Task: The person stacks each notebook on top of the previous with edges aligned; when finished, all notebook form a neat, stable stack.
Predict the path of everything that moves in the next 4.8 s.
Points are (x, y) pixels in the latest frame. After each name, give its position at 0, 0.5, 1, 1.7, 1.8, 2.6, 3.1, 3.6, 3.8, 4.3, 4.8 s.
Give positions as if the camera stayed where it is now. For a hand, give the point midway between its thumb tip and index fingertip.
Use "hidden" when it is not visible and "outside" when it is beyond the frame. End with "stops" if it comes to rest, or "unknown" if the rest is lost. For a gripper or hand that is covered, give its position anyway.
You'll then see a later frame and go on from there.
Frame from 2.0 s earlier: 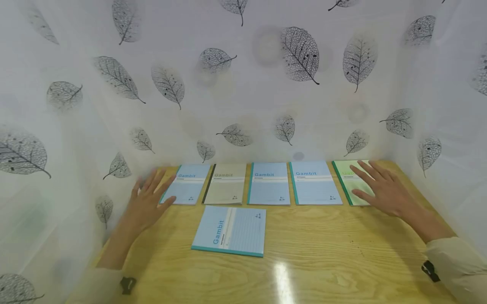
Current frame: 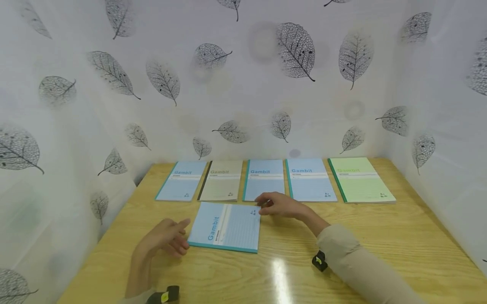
light blue notebook: (226, 226) (225, 227) (226, 227) (224, 226) (223, 225) (216, 217) (205, 210) (217, 190) (222, 187) (230, 174) (243, 172)
left hand: (187, 229) (188, 229) (212, 236) (209, 247) (210, 248) (204, 227) (189, 217) (192, 196) (201, 194) (210, 184) (224, 183)
right hand: (257, 207) (253, 208) (249, 208) (248, 207) (248, 207) (245, 207) (237, 203) (239, 190) (243, 188) (251, 181) (261, 182)

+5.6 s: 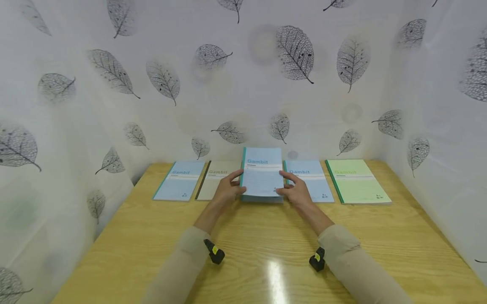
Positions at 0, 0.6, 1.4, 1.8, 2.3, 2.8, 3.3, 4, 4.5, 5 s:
left hand: (244, 180) (246, 184) (245, 187) (243, 188) (244, 189) (244, 191) (244, 191) (244, 189) (244, 188) (223, 180)
right hand: (277, 182) (279, 185) (278, 187) (277, 187) (276, 189) (277, 189) (276, 190) (276, 187) (277, 183) (267, 179)

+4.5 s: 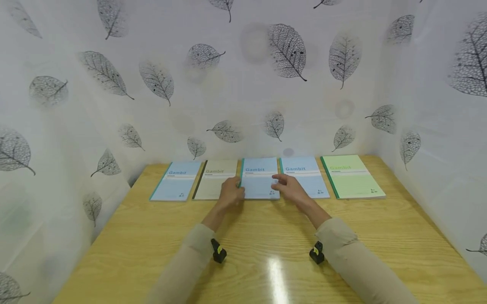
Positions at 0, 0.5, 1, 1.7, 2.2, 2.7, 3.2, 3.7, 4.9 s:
beige notebook with black spine: (217, 179) (217, 179) (217, 179) (216, 179) (217, 179) (215, 180) (215, 178) (215, 171) (233, 166)
left hand: (241, 187) (219, 179) (199, 180) (194, 182) (197, 182) (198, 182) (196, 180) (196, 174) (214, 173)
right hand: (273, 181) (263, 177) (248, 176) (233, 175) (221, 182) (227, 182) (229, 182) (230, 178) (249, 175)

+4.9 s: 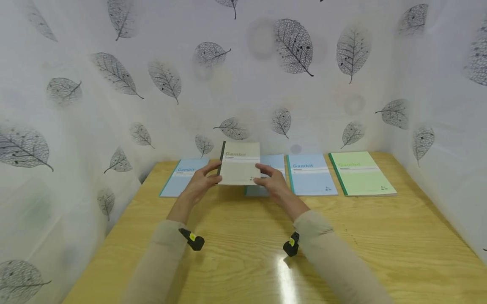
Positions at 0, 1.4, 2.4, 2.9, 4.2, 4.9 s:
beige notebook with black spine: (240, 163) (267, 169) (267, 173) stops
left hand: (221, 170) (249, 175) (250, 181) (250, 182) (249, 181) (230, 174)
right hand: (255, 172) (282, 177) (282, 182) (282, 182) (281, 181) (267, 174)

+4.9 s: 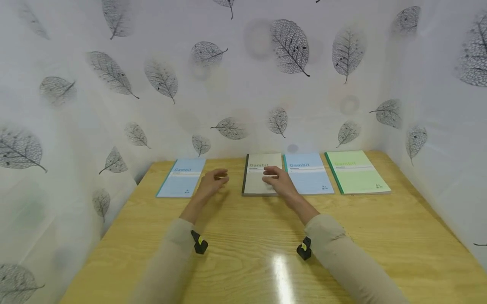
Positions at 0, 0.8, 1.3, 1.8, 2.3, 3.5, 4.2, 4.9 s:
left hand: (227, 174) (183, 178) (168, 180) (157, 187) (161, 186) (165, 188) (167, 185) (174, 182)
right hand: (264, 173) (232, 177) (212, 183) (202, 186) (201, 189) (203, 188) (205, 188) (207, 188)

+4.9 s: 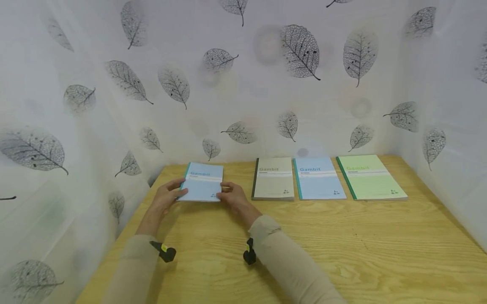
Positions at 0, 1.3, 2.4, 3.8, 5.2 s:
light blue notebook: (202, 182) (228, 171) (265, 166) (274, 176) (273, 176)
left hand: (185, 185) (211, 175) (248, 173) (258, 180) (257, 182)
right hand: (217, 190) (245, 179) (282, 171) (289, 183) (289, 185)

